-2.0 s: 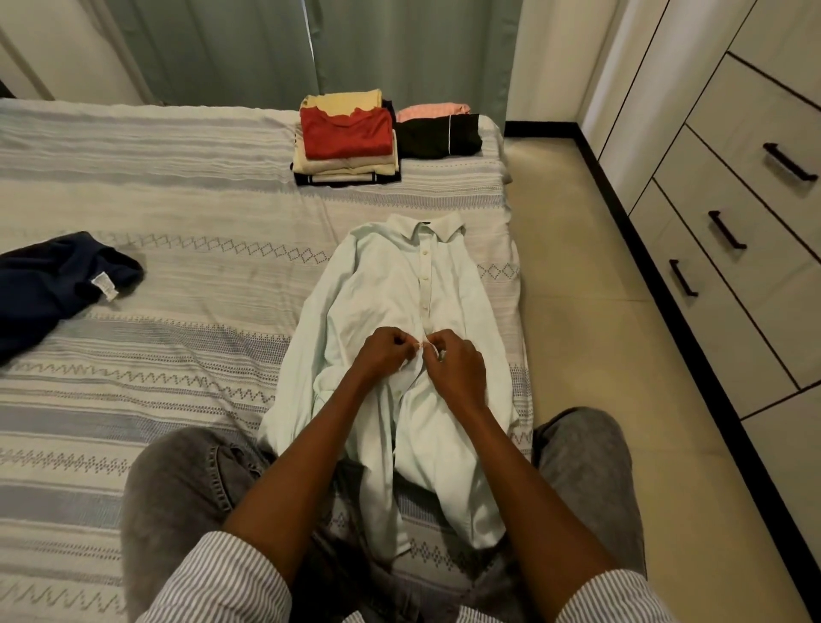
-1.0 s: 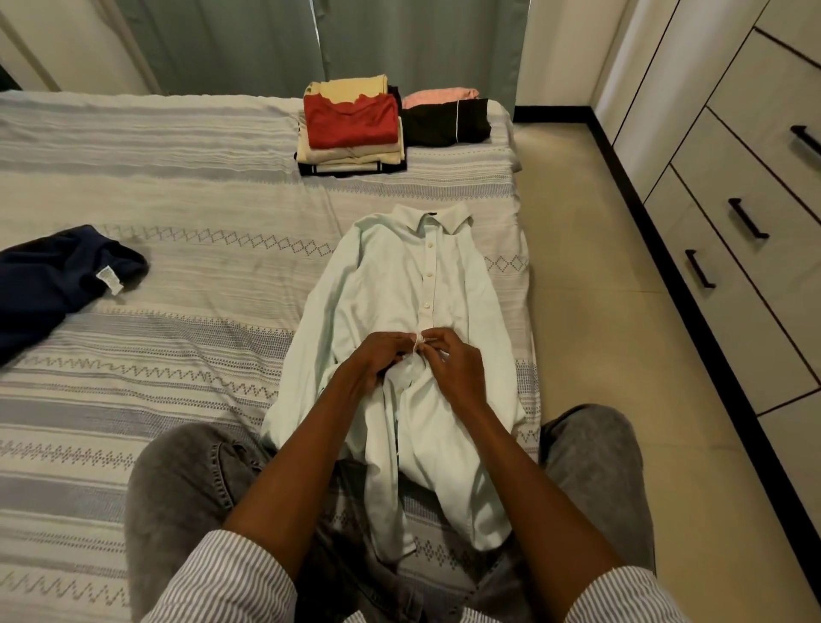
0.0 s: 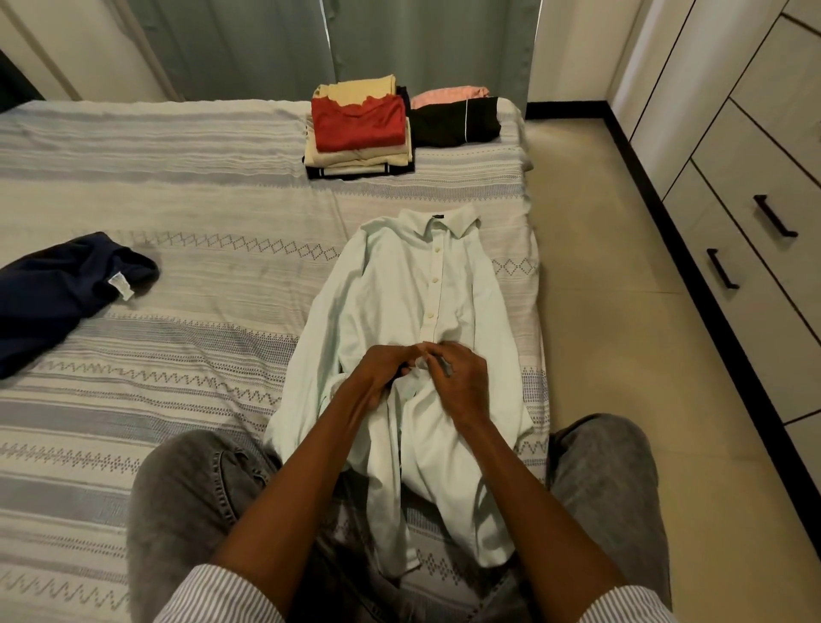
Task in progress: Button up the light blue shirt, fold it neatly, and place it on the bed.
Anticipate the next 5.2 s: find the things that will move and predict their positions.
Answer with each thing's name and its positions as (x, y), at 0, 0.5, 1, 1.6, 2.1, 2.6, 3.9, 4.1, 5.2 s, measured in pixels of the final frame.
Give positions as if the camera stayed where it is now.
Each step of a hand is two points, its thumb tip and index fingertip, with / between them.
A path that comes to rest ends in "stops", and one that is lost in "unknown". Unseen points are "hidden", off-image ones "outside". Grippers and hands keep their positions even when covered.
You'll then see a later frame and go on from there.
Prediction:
light blue button-up shirt: (412, 338) (413, 337) (410, 343) (407, 368) (410, 369) (398, 379) (405, 377) (403, 378) (401, 390)
left hand: (424, 346)/(420, 362) (422, 352)/(424, 362) (406, 346)/(407, 351) (395, 411)/(382, 403) (392, 404)/(385, 393) (401, 392)/(402, 400) (412, 396)/(413, 407) (408, 399)/(416, 406) (385, 447)/(383, 446)
right hand: (430, 352)/(427, 344) (431, 347)/(428, 347) (423, 373)/(423, 369) (442, 424)/(467, 408) (443, 403)/(443, 394) (414, 390)/(419, 384) (414, 406)/(414, 400) (419, 404)/(420, 397) (432, 453)/(443, 459)

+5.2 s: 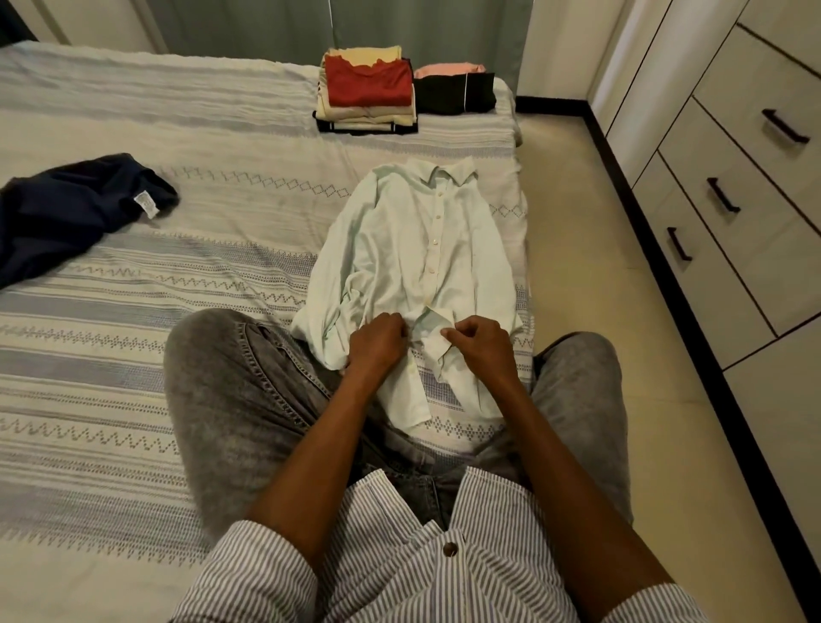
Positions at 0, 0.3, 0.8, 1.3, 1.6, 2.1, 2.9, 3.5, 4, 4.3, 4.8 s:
left hand: (401, 330)/(398, 332) (415, 331)/(415, 329) (431, 326)/(429, 325) (431, 331)/(429, 337) (433, 331)/(432, 338) (428, 333)/(430, 338) (421, 331)/(430, 335) (424, 322)/(424, 331) (421, 327)/(424, 330) (400, 325)/(396, 306) (425, 267)/(434, 262)
right hand: (444, 329)/(452, 336) (449, 329)/(449, 328) (443, 325)/(450, 326) (441, 336)/(443, 332) (444, 336)/(445, 332) (439, 338)/(439, 335) (430, 331)/(430, 324) (431, 327)/(428, 320) (425, 325)/(425, 320) (436, 328)/(441, 331) (452, 255)/(450, 262)

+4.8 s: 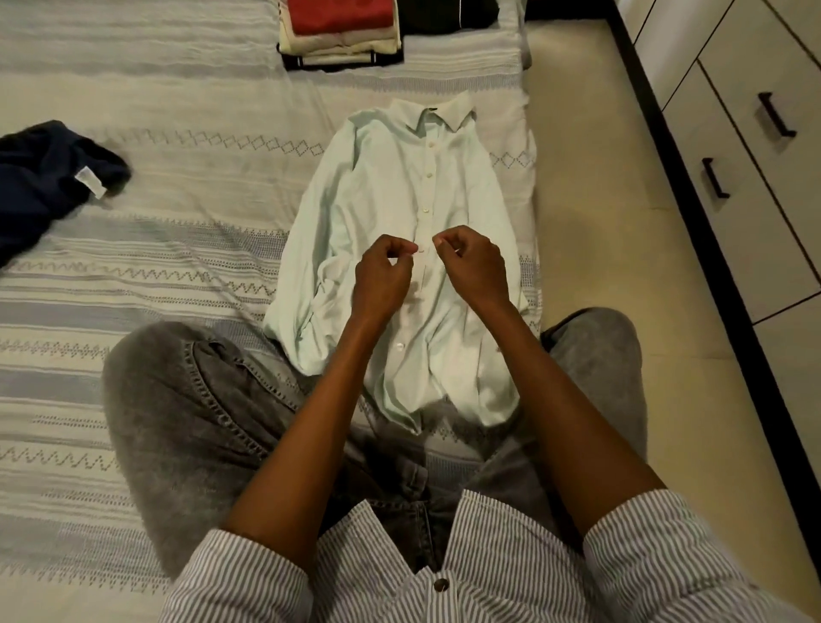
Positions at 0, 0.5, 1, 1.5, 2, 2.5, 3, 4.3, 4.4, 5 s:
light blue button-up shirt: (410, 254) (410, 254) (421, 258) (429, 95) outside outside outside outside outside (405, 166)
left hand: (406, 257)/(416, 250) (392, 142)/(382, 121) (376, 114)/(359, 119) outside outside outside outside outside outside (304, 274)/(300, 267)
right hand: (439, 238)/(438, 244) (466, 142)/(475, 131) (463, 122)/(463, 129) outside outside outside outside outside outside (485, 243)/(498, 252)

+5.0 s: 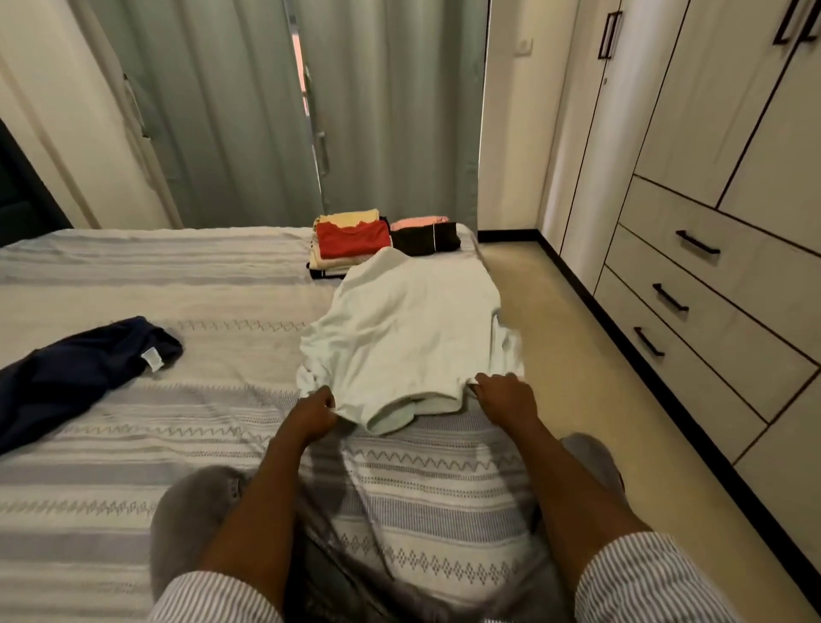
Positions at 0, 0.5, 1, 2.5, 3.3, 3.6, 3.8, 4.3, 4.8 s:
light blue button-up shirt: (410, 334) (414, 368) (421, 366) (399, 357) (374, 362) (388, 358) (398, 358) (400, 369) (433, 361)
left hand: (332, 417)/(329, 411) (331, 465)/(322, 473) (300, 403)/(294, 400) (225, 372)/(230, 386) (153, 407)/(144, 413) (195, 395)/(197, 391) (266, 371)/(275, 375) (487, 399)/(485, 407) (466, 415)/(445, 429)
right hand: (473, 385)/(484, 393) (454, 435)/(490, 462) (381, 397)/(393, 405) (260, 345)/(283, 355) (189, 367)/(154, 367) (252, 361)/(235, 366) (343, 346)/(327, 344) (538, 422)/(538, 437) (488, 411)/(488, 417)

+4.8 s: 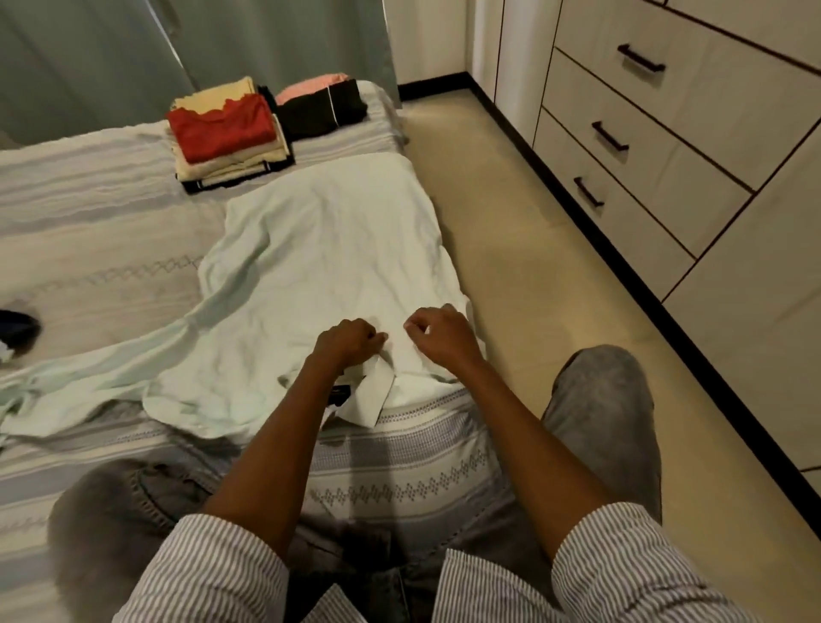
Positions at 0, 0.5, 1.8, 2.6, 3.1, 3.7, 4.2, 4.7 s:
light blue button-up shirt: (333, 283) (317, 308) (326, 281) (308, 264) (319, 275) (306, 266) (338, 264) (348, 274)
left hand: (385, 334)/(366, 354) (342, 440)/(329, 458) (218, 242)/(206, 251) (214, 237)/(201, 255) (188, 264)/(184, 287) (186, 270)/(182, 265) (280, 244)/(282, 235) (323, 267)/(316, 261)
right hand: (407, 325)/(409, 330) (362, 425)/(382, 440) (232, 206)/(225, 198) (212, 185)/(220, 187) (214, 215)/(210, 203) (215, 194)/(209, 192) (277, 169)/(272, 167) (303, 183)/(310, 169)

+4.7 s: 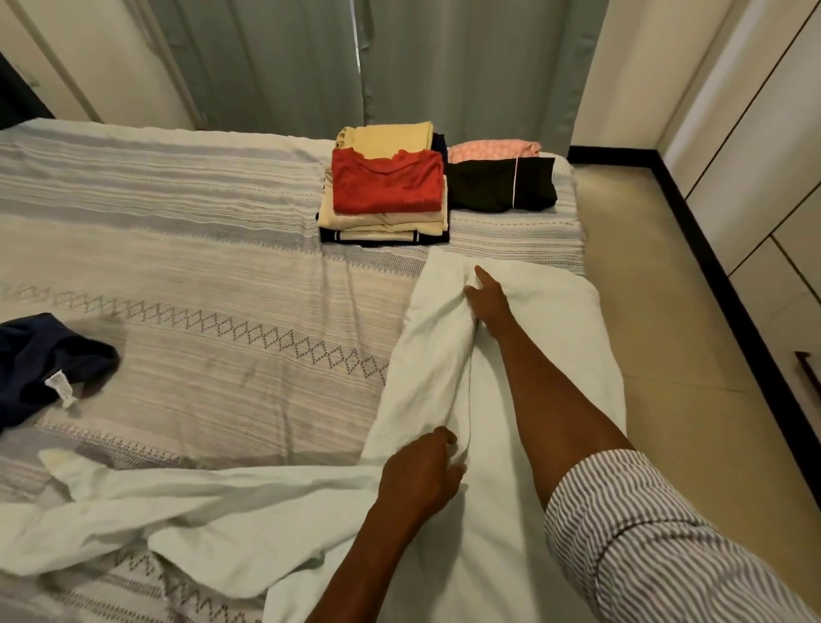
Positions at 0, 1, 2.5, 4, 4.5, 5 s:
light blue button-up shirt: (488, 456) (490, 441) (487, 439) (502, 559) (506, 566) (494, 568)
left hand: (465, 455)/(455, 430) (409, 348)/(390, 348) (404, 341)/(403, 344) outside outside outside
right hand: (465, 292)/(477, 272) (455, 265)/(473, 261) (459, 299)/(468, 275) (419, 481)/(423, 483) (433, 477)/(448, 496) (432, 497)/(435, 485)

